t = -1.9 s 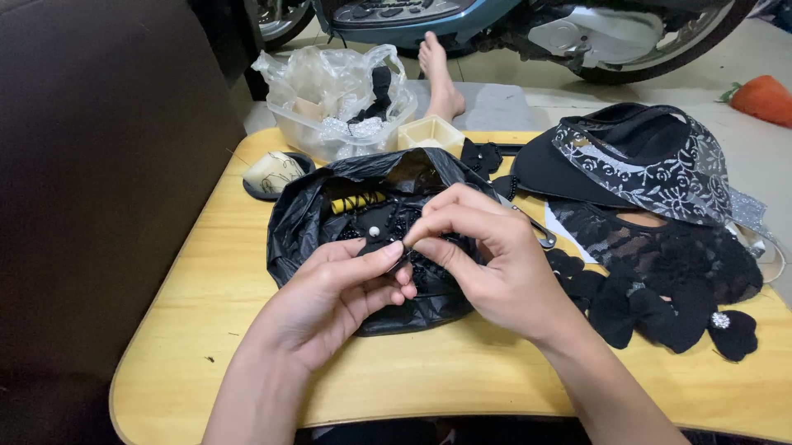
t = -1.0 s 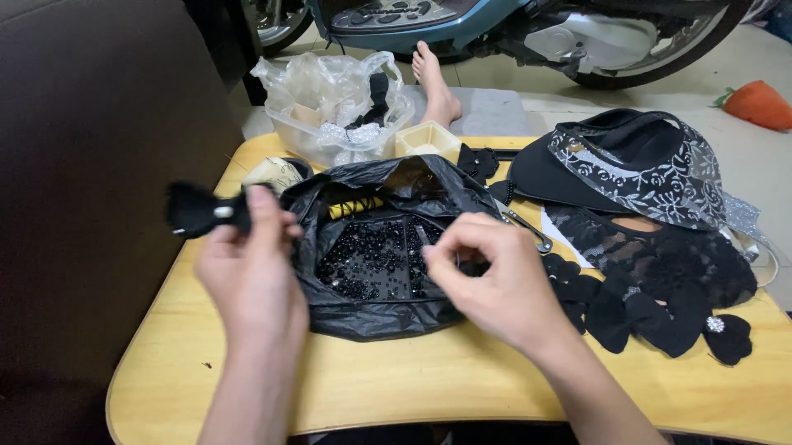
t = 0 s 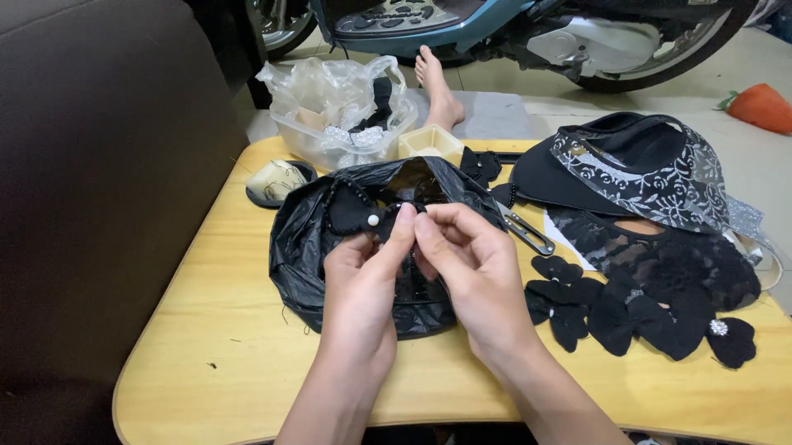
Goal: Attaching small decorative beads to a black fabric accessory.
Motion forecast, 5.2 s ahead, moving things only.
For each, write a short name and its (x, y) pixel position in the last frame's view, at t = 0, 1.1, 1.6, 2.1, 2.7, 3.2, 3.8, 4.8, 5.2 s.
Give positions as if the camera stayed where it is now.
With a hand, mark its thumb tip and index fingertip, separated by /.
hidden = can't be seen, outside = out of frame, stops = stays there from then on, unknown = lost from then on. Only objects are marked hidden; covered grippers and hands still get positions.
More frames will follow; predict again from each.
black fabric bow with pearl: (371, 220) (402, 293) (388, 277) (380, 273) (389, 275) (307, 268) (251, 308) (240, 329) (234, 339)
left hand: (410, 212)/(416, 217) (411, 245)/(411, 245) (401, 228)/(398, 235) (396, 228)/(396, 231) (402, 229)/(400, 234) (309, 221)/(304, 220) (263, 259)/(265, 259) (301, 222)/(303, 216) (308, 246)/(313, 237)
right hand: (417, 224)/(410, 226) (433, 244)/(437, 262) (436, 236)/(448, 264) (466, 221)/(468, 247) (465, 209)/(466, 231) (493, 210)/(493, 226) (486, 191)/(489, 196) (432, 232)/(429, 243) (429, 249)/(417, 253)

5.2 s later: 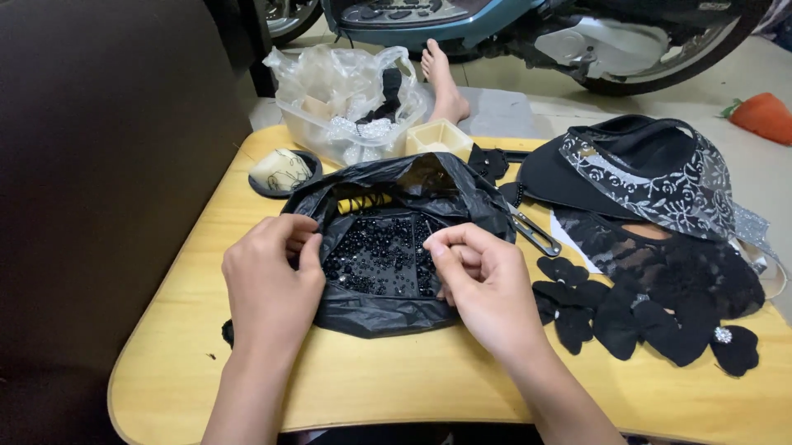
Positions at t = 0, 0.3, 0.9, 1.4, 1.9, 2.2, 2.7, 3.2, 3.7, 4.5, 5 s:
thin sewing needle with thread: (429, 229) (422, 240) (409, 255) (404, 253) (405, 252) (405, 253) (423, 247) (435, 252) (413, 233) (421, 246) (414, 252)
left hand: (313, 239)/(317, 229) (344, 250)/(346, 249) (348, 274)/(348, 278) (380, 276)/(380, 275) (386, 326)/(352, 291) (386, 286)/(380, 278) (385, 251)/(380, 256) (377, 271)/(373, 280) (391, 314)/(372, 296) (349, 267)/(358, 262) (353, 281)/(357, 286)
right hand: (436, 246)/(423, 250) (434, 252)/(420, 254) (422, 260)/(407, 263) (419, 264)/(404, 267) (413, 265)/(406, 274) (412, 267)/(407, 276) (429, 260)/(424, 274) (448, 268)/(435, 274) (427, 251)/(411, 258) (432, 256)/(415, 263) (424, 263)/(409, 274)

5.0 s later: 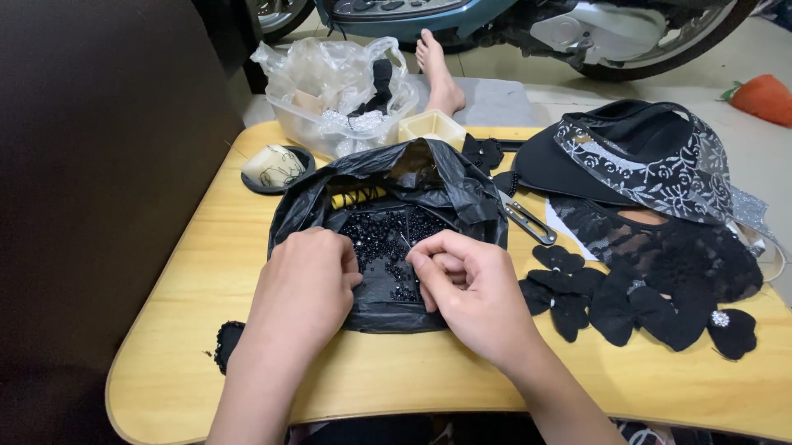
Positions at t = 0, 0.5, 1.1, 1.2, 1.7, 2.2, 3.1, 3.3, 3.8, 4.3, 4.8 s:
thin sewing needle with thread: (407, 245) (406, 244) (407, 245) (407, 245) (423, 215) (416, 225) stops
left hand: (347, 276)/(351, 280) (345, 248)/(347, 247) (357, 270)/(355, 260) (345, 272)/(360, 257) (409, 212)/(385, 197) (413, 219)/(388, 205) (412, 221)/(386, 204) (412, 221)/(388, 204) (414, 223)/(392, 210) (409, 219)/(391, 210) (412, 222)/(400, 213)
right hand: (417, 255)/(402, 266) (417, 256)/(402, 267) (413, 258)/(408, 270) (412, 256)/(409, 269) (431, 227)/(417, 234) (425, 237)/(413, 232) (425, 244)/(411, 230) stops

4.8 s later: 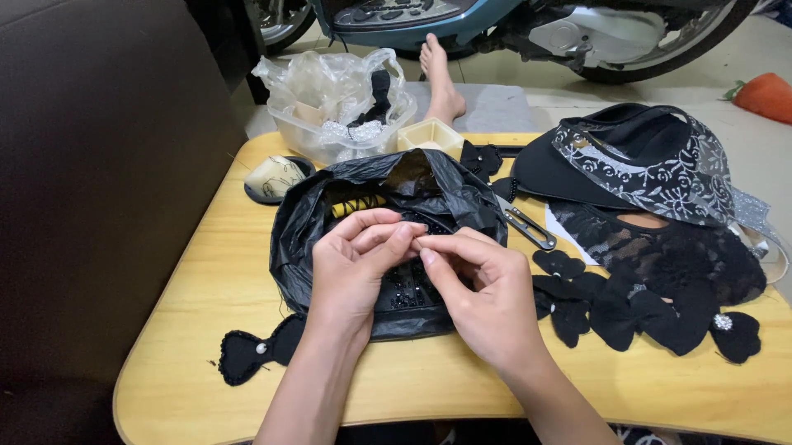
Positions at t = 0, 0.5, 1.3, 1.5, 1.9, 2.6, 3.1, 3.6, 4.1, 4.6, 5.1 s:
thin sewing needle with thread: (415, 239) (414, 238) (414, 237) (416, 238) (416, 239) (415, 238) (413, 240) (414, 242) (421, 241) (431, 236) (448, 228)
left hand: (410, 230)/(399, 221) (410, 231)/(399, 221) (408, 232)/(401, 218) (407, 232)/(402, 216) (407, 231)/(402, 217) (402, 223)/(411, 210) (404, 221)/(416, 209) (408, 226)/(413, 209) (420, 234)/(419, 206) (418, 235)/(422, 207) (358, 239)/(369, 229)
right hand: (425, 253)/(410, 243) (426, 252)/(411, 240) (428, 251)/(413, 240) (427, 250)/(412, 237) (428, 251)/(413, 240) (427, 251)/(414, 241) (423, 252)/(408, 243) (426, 254)/(409, 243) (426, 249)/(418, 245) (437, 241)/(429, 242) (452, 241)/(447, 234)

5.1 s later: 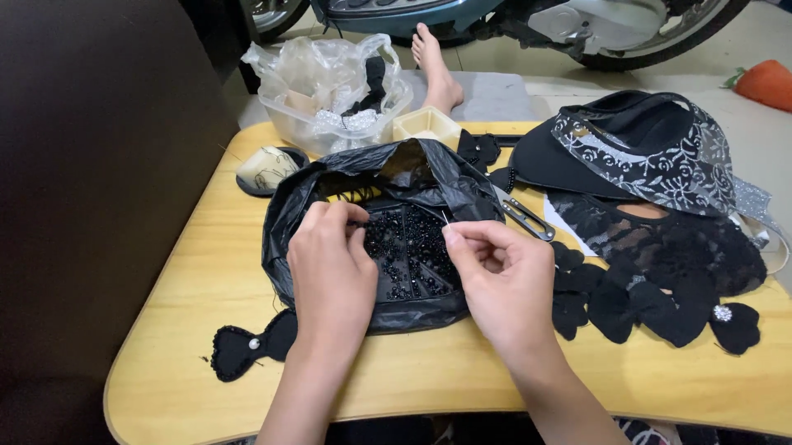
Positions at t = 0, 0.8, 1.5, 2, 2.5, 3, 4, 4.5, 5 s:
thin sewing needle with thread: (445, 219) (439, 225) (437, 227) (436, 228) (435, 228) (434, 229) (428, 218) (403, 227) (404, 228)
left hand: (353, 231)/(364, 221) (355, 236)/(357, 237) (369, 234)/(379, 216) (355, 229)/(365, 213) (380, 265)/(374, 268) (388, 280)/(389, 295) (400, 214)/(393, 206) (385, 204)/(400, 213) (390, 203)/(408, 225)
right hand: (450, 232)/(444, 225) (448, 241)/(438, 235) (445, 243)/(435, 236) (444, 244)/(434, 236) (445, 243)/(434, 236) (444, 243)/(434, 236) (436, 232)/(429, 223) (413, 243)/(401, 229) (416, 247)/(405, 236)

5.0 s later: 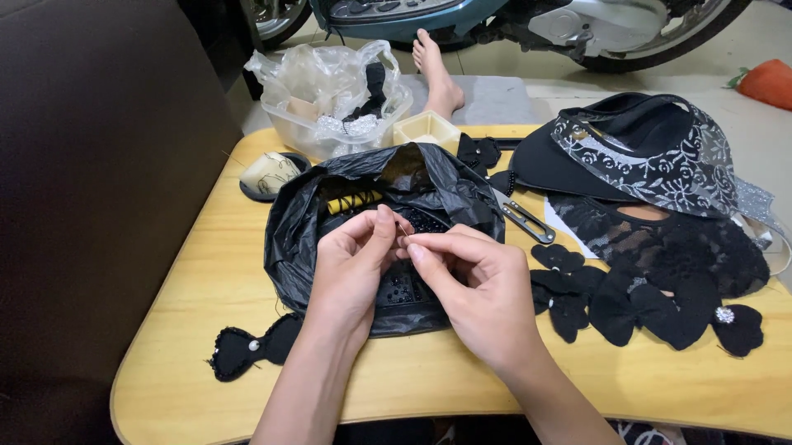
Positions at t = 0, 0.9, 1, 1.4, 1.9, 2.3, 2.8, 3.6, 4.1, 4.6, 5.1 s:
black fabric bow with pearl: (254, 346) (254, 346) (254, 346) (254, 346) (254, 346) (254, 346) (254, 346) (262, 341) (297, 311) hidden hidden
thin sewing needle with thread: (402, 232) (404, 232) (406, 232) (421, 222) (416, 233) (409, 235) (419, 234) (550, 181) hidden hidden hidden
left hand: (389, 207)/(407, 229) (396, 211)/(410, 230) (397, 212)/(411, 229) (411, 224)/(419, 223) (410, 229)/(401, 214) (402, 226)/(395, 215) (419, 235)/(409, 207) (347, 240)/(340, 204) (361, 235)/(341, 210) (412, 258)/(410, 236) (404, 262)/(415, 254)
right hand: (414, 251)/(403, 240) (415, 250)/(402, 238) (414, 250)/(403, 237) (427, 241)/(420, 235) (420, 245)/(413, 238) (415, 250)/(409, 240) (420, 245)/(424, 239) (538, 188)/(522, 198) (517, 190)/(518, 177) (415, 254)/(404, 266) (420, 259)/(419, 284)

